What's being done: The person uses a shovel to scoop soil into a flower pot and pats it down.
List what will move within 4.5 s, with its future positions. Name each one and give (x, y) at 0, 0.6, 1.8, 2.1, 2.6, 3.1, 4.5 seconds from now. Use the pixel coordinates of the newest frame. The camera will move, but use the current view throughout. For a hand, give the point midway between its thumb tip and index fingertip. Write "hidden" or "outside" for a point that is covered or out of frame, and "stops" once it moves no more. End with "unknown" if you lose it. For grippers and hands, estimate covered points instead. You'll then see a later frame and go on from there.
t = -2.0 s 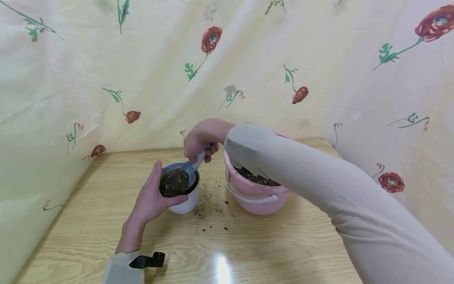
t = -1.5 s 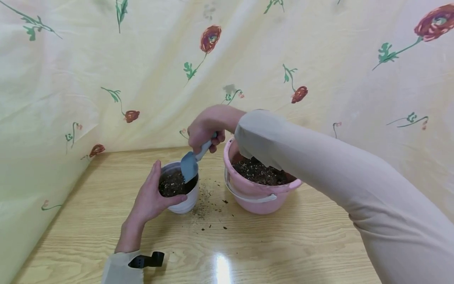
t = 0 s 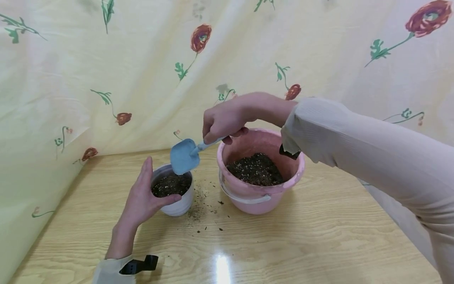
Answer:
small light blue shovel: (199, 148) (203, 154) (235, 151) (250, 152) (269, 152) (275, 153) (270, 173)
left hand: (172, 176) (169, 177) (184, 177) (194, 177) (213, 172) (235, 166) unknown
right hand: (222, 139) (224, 151) (259, 155) (274, 156) (291, 154) (294, 152) (291, 165)

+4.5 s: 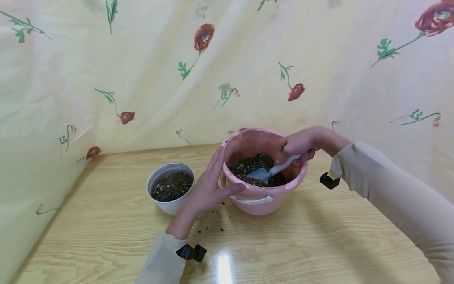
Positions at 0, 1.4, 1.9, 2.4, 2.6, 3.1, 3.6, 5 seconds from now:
small light blue shovel: (273, 171) (259, 167) (259, 166) (261, 164) (262, 163) stops
right hand: (294, 164) (276, 164) (277, 164) (278, 164) (280, 164) (283, 164) (282, 165) (279, 169)

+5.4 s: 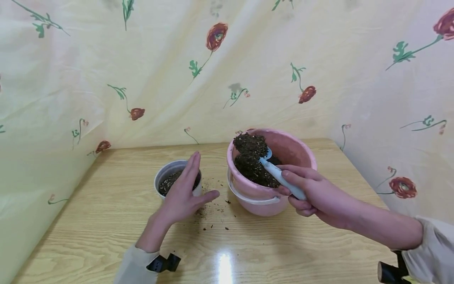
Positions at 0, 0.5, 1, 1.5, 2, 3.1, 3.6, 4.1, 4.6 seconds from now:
small light blue shovel: (265, 163) (252, 163) (234, 165) (220, 168) (209, 171) (195, 179) (194, 179) (196, 176) (196, 171)
right hand: (285, 175) (270, 176) (251, 175) (239, 181) (226, 178) (206, 183) (205, 183) (207, 184) (212, 184)

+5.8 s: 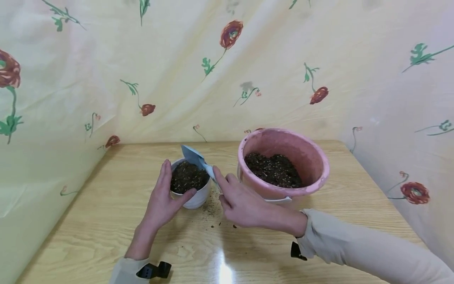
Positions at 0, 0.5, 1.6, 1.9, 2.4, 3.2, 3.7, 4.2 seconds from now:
small light blue shovel: (206, 166) (219, 150) (286, 129) (292, 135) (288, 148) (283, 146) (278, 146) (273, 158)
right hand: (226, 182) (236, 167) (308, 148) (318, 150) (311, 154) (302, 147) (294, 147) (291, 158)

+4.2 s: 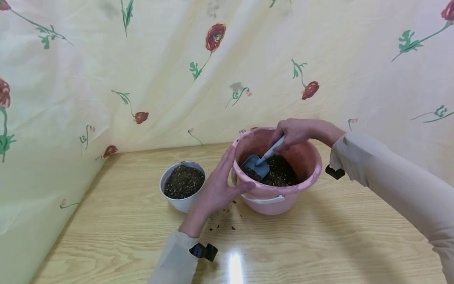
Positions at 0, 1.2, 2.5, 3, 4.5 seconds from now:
small light blue shovel: (265, 157) (270, 165) (274, 157) (274, 155) (274, 149)
right hand: (283, 155) (297, 158) (303, 161) (299, 160) (296, 161)

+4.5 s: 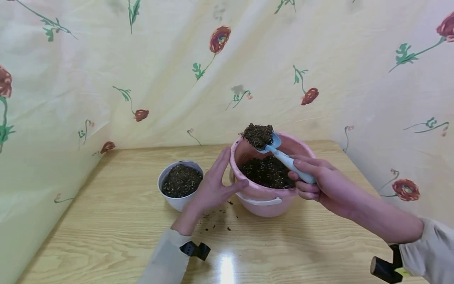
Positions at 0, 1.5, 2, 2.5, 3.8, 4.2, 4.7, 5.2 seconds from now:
small light blue shovel: (275, 151) (228, 163) (216, 172) (208, 176) (195, 181) (197, 177) (201, 171) (200, 171)
left hand: (245, 163) (193, 167) (183, 174) unknown
right hand: (296, 164) (249, 174) (233, 178) (225, 181) (210, 186) (214, 185) stops

